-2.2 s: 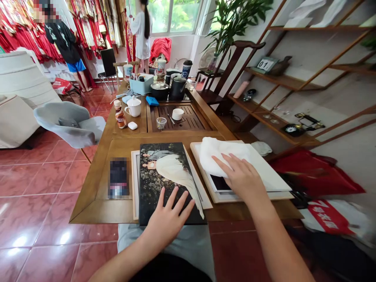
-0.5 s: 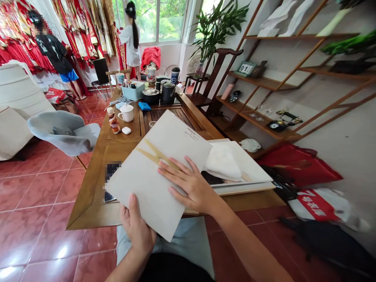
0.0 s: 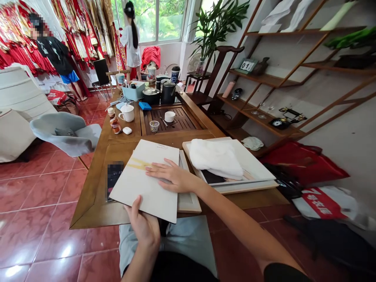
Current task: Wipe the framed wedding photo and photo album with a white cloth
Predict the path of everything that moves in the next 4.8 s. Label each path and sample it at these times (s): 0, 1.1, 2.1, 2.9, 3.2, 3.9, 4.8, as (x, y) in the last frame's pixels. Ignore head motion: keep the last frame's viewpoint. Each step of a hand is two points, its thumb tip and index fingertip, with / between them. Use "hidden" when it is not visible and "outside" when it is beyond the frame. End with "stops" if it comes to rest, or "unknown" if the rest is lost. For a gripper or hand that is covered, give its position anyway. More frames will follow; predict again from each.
dark wedding photo plaque with white back: (149, 177) (162, 181) stops
white cloth: (215, 158) (215, 158) (163, 160) (172, 156) (159, 158) (161, 158) (170, 155)
left hand: (137, 194)/(123, 185) (156, 224)/(163, 246) (172, 209)/(169, 185) (172, 209)/(169, 185) (171, 208)/(168, 185) (171, 208)/(168, 185) (172, 207)/(166, 182)
right hand: (159, 183)/(145, 175) (180, 176)/(167, 168) (173, 173)/(157, 162) (177, 170)/(163, 160) (163, 174)/(149, 165) (166, 174)/(152, 165) (176, 170)/(162, 161)

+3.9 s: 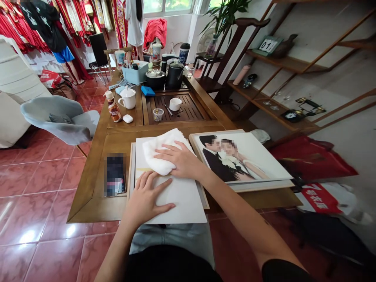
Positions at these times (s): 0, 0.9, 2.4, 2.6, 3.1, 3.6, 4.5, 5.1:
white cloth: (165, 152) (175, 148) (176, 164) (173, 162) (174, 160) (183, 179) (188, 195) (185, 195)
left hand: (174, 205)/(171, 180) (174, 204)/(169, 178) (168, 193)/(154, 168) (168, 193)/(153, 168) (168, 193)/(153, 167) (163, 191)/(154, 168) (146, 187)/(154, 167) (147, 187)/(154, 168)
right hand: (169, 168)/(154, 158) (181, 164)/(165, 154) (183, 180)/(166, 172) (179, 177)/(164, 169) (180, 176)/(164, 167) (195, 196)/(175, 186) (193, 220)/(176, 205) (192, 218)/(174, 204)

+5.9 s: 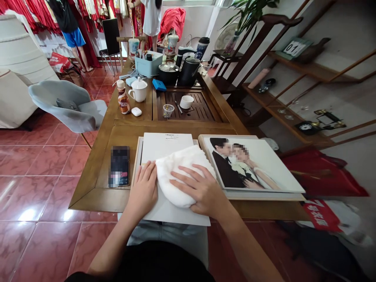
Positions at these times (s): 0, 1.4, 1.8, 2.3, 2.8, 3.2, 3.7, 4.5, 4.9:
white cloth: (183, 175) (186, 155) (183, 153) (162, 147) (180, 143) (169, 142) (178, 146) (180, 161) (177, 142)
right hand: (190, 193)/(172, 181) (186, 171)/(173, 161) (186, 169)/(171, 158) (166, 164)/(152, 154) (180, 157)/(168, 147) (169, 156)/(157, 147) (180, 162)/(167, 152) (188, 179)/(169, 169) (179, 159)/(165, 149)

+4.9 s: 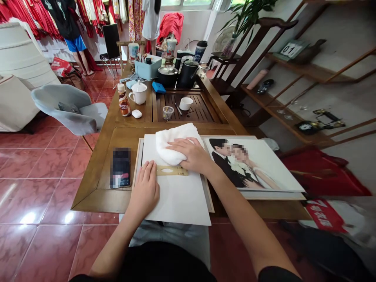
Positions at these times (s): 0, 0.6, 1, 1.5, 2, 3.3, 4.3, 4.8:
white cloth: (177, 143) (186, 192) (183, 165) (177, 152) (184, 147) (184, 145) (184, 146) (180, 149)
right hand: (180, 160)/(166, 150) (193, 213)/(173, 202) (190, 182)/(173, 171) (178, 167)/(164, 156) (184, 162)/(171, 151) (184, 159)/(172, 150) (180, 161)/(171, 150) (176, 165)/(168, 153)

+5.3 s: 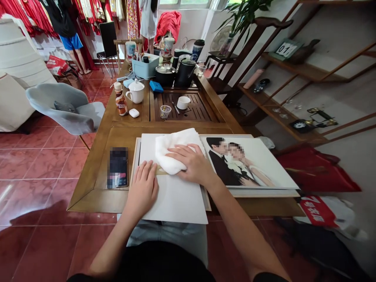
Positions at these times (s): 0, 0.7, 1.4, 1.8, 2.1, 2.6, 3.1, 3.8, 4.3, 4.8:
dark wedding photo plaque with white back: (169, 174) (169, 174) (169, 174) (169, 174) (169, 174) (169, 174) (169, 174) (169, 174) (165, 170) (153, 157)
white cloth: (177, 150) (182, 146) (169, 144) (165, 140) (166, 142) (180, 143) (213, 152) (255, 163) stops
left hand: (155, 179)/(158, 164) (155, 179)/(158, 165) (154, 179)/(158, 164) (154, 178)/(157, 164) (154, 178)/(157, 165) (154, 179)/(158, 167) (183, 218)/(181, 190) (175, 212)/(186, 199) (164, 213)/(179, 198) unknown
right hand: (176, 167)/(166, 156) (179, 162)/(170, 151) (166, 158)/(157, 150) (161, 155)/(153, 147) (164, 157)/(155, 149) (175, 159)/(166, 149) (212, 167)/(198, 151) (223, 177)/(220, 157) (183, 181)/(174, 175) (186, 176)/(189, 149)

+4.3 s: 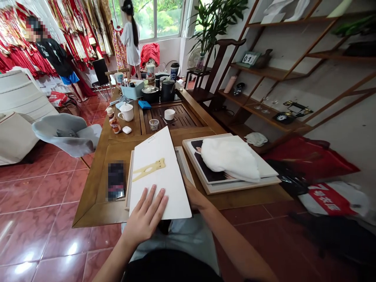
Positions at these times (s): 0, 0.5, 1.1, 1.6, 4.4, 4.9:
dark wedding photo plaque with white back: (157, 175) (145, 166) (155, 175) (160, 178) (160, 174) (160, 174)
white couple portrait photo album: (231, 161) (231, 161) (231, 161) (231, 161) hidden (233, 152)
right hand: (170, 181)/(164, 178) (171, 177)/(171, 154) (176, 164)/(176, 157) (174, 168)/(176, 164) unknown

